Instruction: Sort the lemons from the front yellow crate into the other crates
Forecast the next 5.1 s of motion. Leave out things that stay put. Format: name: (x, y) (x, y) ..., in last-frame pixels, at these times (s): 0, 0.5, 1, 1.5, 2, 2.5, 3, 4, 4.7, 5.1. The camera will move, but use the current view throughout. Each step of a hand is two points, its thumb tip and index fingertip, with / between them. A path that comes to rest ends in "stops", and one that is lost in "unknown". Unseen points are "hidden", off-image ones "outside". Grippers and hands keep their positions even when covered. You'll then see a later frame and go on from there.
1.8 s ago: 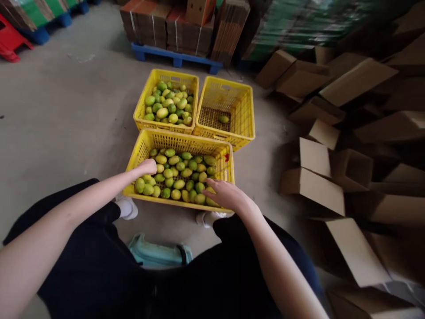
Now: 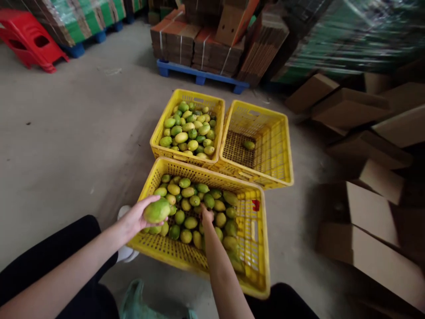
smooth green-yellow lemon: (157, 211) (161, 214) (176, 204) (183, 187) (194, 191) (221, 223) (217, 254) (190, 217) (196, 209) (198, 206)
bumpy yellow-green lemon: hidden (197, 213) (194, 208) (310, 241) (293, 279) (263, 239) (267, 247) (237, 228) (237, 255) (233, 236)
left hand: (158, 198)/(162, 199) (161, 200)/(168, 201) (176, 186)/(188, 190) (179, 179)/(199, 179) (185, 179)/(211, 182) (209, 226)/(218, 192) (226, 291)/(223, 227) (201, 222)/(197, 195) (189, 190)/(203, 192) (199, 187)/(208, 192)
right hand: (192, 201)/(191, 202) (195, 212)/(197, 209) (194, 207)/(194, 204) (364, 254)/(298, 226) (291, 307)/(275, 243) (242, 243)/(273, 216) (248, 247)/(270, 226) (254, 245)/(251, 219) (249, 228)/(231, 226) (240, 216)/(231, 212)

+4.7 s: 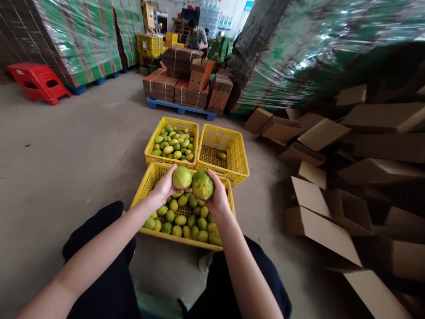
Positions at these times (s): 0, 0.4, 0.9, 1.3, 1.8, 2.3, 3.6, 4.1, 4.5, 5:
smooth green-yellow lemon: (182, 178) (183, 174) (191, 168) (188, 177) (182, 178) (179, 173) (186, 169) (179, 160) (169, 165) (163, 171)
bumpy yellow-green lemon: (203, 185) (202, 182) (214, 174) (212, 180) (208, 178) (206, 173) (210, 172) (206, 175) (199, 184) (201, 187)
left hand: (177, 166)/(185, 168) (182, 161)/(188, 166) (197, 182)/(193, 158) (185, 164)/(193, 161) (181, 170)/(190, 170) (176, 165)/(185, 165) (187, 178)/(194, 166) (184, 170)/(183, 152) (163, 156)/(174, 154) (159, 164)/(169, 159)
right hand: (205, 167)/(199, 174) (203, 168)/(200, 171) (204, 179)/(215, 163) (214, 175)/(213, 171) (214, 167)/(202, 168) (208, 171)/(205, 168) (204, 182)/(211, 163) (201, 184)/(205, 167) (205, 177)/(199, 170) (203, 169)/(198, 175)

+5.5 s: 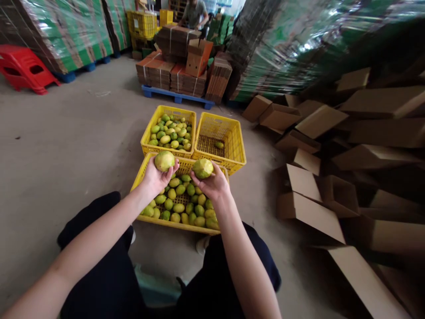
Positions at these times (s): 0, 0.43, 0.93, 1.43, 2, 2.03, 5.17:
smooth green-yellow lemon: (164, 161) (175, 158) (181, 155) (171, 159) (163, 276) (162, 272) hidden
bumpy yellow-green lemon: (203, 168) (206, 170) (210, 161) (216, 168) (237, 177) (238, 177) hidden
left hand: (159, 156)/(173, 155) (178, 155)/(174, 148) (177, 155)/(172, 137) (164, 146)/(181, 145) (182, 258)/(180, 267) (179, 246)/(180, 255) (151, 208)/(151, 205)
right hand: (209, 161)/(202, 161) (207, 159)/(210, 160) (206, 173)/(221, 153) (226, 161)/(215, 155) (251, 170)/(240, 167) (253, 171)/(242, 167) (188, 223)/(188, 219)

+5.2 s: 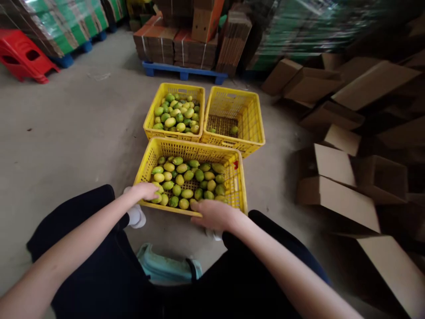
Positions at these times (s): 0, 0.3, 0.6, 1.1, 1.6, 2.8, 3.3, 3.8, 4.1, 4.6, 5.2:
large green lemon: hidden hidden hidden hidden (175, 186) (185, 178) (208, 161) (198, 138) (195, 140) (190, 145) (192, 140)
pale yellow scarred lemon: hidden hidden hidden hidden hidden hidden (253, 158) (236, 146) (225, 139) (217, 151) (218, 144)
left hand: (158, 196)/(158, 193) (155, 189)/(156, 184) (158, 193)/(166, 178) (160, 178)/(163, 164) (172, 190)/(177, 181) (193, 187)/(181, 185) (216, 168)/(213, 165) (204, 148)/(201, 129) (207, 157)/(198, 127) (189, 138)/(192, 143) (191, 143)/(193, 124)
right hand: (197, 212)/(197, 208) (201, 174)/(203, 172) (197, 181)/(199, 173) (186, 180)/(190, 174) (183, 184)/(186, 185) (186, 176)/(187, 175) (262, 149)/(250, 151) (220, 159)/(241, 138) (208, 152)/(234, 126) (218, 140)/(213, 145) (214, 146)/(229, 138)

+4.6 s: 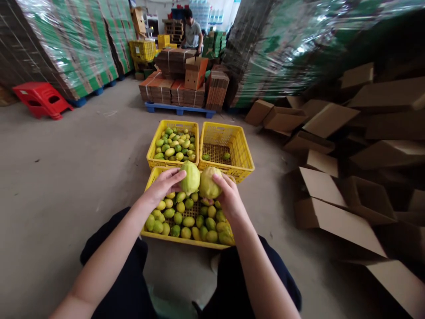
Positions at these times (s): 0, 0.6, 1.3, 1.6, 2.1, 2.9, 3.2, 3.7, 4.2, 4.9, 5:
large green lemon: (189, 177) (190, 173) (175, 179) (179, 181) (192, 185) (206, 174) (208, 178) (202, 180) (206, 192) (214, 200) (214, 200)
pale yellow scarred lemon: (211, 183) (211, 176) (203, 179) (197, 178) (193, 177) (185, 175) (186, 169) (182, 173) (180, 180) (190, 195) (190, 195)
left hand: (188, 173)/(190, 175) (190, 176)/(190, 160) (171, 166)/(181, 170) (173, 169)/(184, 171) unknown
right hand: (210, 174)/(207, 177) (208, 178)/(219, 171) (208, 172)/(203, 172) (197, 176)/(199, 167) (181, 188)/(193, 174) (198, 181)/(208, 163) (208, 177)/(212, 173) (198, 176)/(198, 173) (204, 174)/(202, 179) (213, 183)/(206, 186) (213, 183)/(205, 186)

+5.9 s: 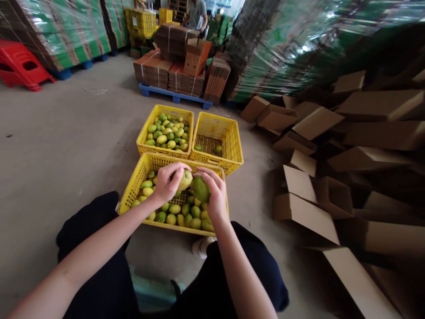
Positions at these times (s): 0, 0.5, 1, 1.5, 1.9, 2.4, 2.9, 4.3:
large green lemon: (201, 188) (201, 185) (210, 172) (201, 167) (194, 163) (184, 158) (183, 162) (173, 174)
pale yellow scarred lemon: (184, 179) (183, 176) (175, 167) (177, 173) (179, 177) (209, 166) (208, 164) (220, 170)
left hand: (183, 167)/(191, 174) (181, 162)/(188, 169) (173, 155)/(183, 160) (174, 161)/(181, 167) unknown
right hand: (202, 173)/(197, 170) (197, 176)/(194, 171) (215, 165)/(208, 161) (181, 172)/(184, 162) (172, 177)/(182, 167) (197, 170)/(214, 153) (200, 169)/(210, 154) (230, 167)/(229, 158)

